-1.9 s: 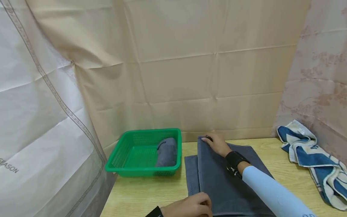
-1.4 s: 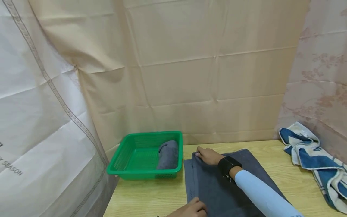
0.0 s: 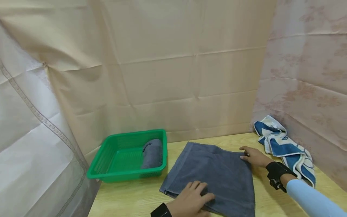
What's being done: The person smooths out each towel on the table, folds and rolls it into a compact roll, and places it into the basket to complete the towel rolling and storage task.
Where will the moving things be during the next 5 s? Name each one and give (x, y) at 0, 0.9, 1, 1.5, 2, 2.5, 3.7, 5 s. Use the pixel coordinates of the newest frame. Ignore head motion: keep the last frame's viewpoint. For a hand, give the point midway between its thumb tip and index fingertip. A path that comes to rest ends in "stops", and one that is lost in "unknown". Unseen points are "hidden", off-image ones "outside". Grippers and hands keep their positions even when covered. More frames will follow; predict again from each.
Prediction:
dark gray towel: (214, 176) (218, 175) (219, 175) (219, 175) (220, 176) (220, 176) (207, 171) (199, 172)
left hand: (213, 205) outside outside outside outside outside (186, 188) (186, 191)
right hand: (240, 154) (256, 164) (257, 164) (256, 166) (258, 165) (259, 166) (227, 134) (202, 158)

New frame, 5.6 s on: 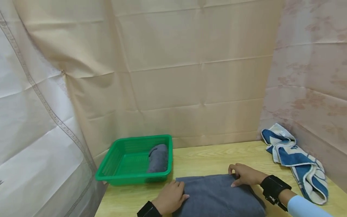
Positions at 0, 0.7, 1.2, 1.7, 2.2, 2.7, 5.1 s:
dark gray towel: (217, 197) (218, 195) (219, 193) (225, 194) (225, 191) (226, 191) (211, 186)
left hand: (187, 194) (185, 184) (187, 187) (192, 184) (190, 174) (208, 191) (215, 212)
right hand: (230, 180) (235, 174) (239, 171) (245, 170) (245, 170) (235, 171) (212, 172)

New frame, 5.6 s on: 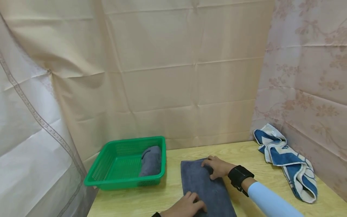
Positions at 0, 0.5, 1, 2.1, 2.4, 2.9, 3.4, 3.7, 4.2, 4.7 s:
left hand: (207, 213) (191, 170) (189, 170) (183, 178) (185, 179) (189, 181) (189, 182) (189, 185) (187, 184) (187, 188)
right hand: (206, 173) (206, 168) (209, 170) (218, 175) (217, 179) (214, 176) (215, 179) (217, 181) (219, 179) (221, 182)

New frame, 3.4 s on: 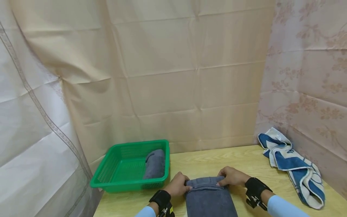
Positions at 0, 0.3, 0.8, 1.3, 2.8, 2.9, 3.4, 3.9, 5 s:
left hand: (192, 186) (192, 188) (190, 187) (190, 191) (197, 193) (197, 194) (197, 192) (192, 188) (192, 188)
right hand: (218, 183) (220, 184) (223, 183) (224, 186) (220, 185) (220, 187) (221, 188) (219, 184) (222, 183)

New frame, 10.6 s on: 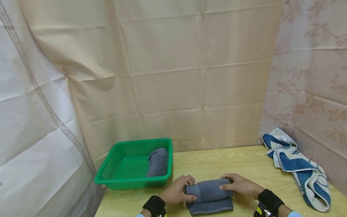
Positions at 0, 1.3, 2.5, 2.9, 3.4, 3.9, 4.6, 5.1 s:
dark gray towel: (209, 195) (210, 199) (207, 194) (209, 196) (209, 197) (209, 200) (211, 201) (212, 202)
left hand: (197, 191) (198, 196) (198, 194) (198, 196) (199, 194) (200, 200) (203, 203) (204, 206)
right hand: (221, 183) (223, 191) (221, 196) (223, 194) (221, 193) (219, 197) (218, 201) (218, 201)

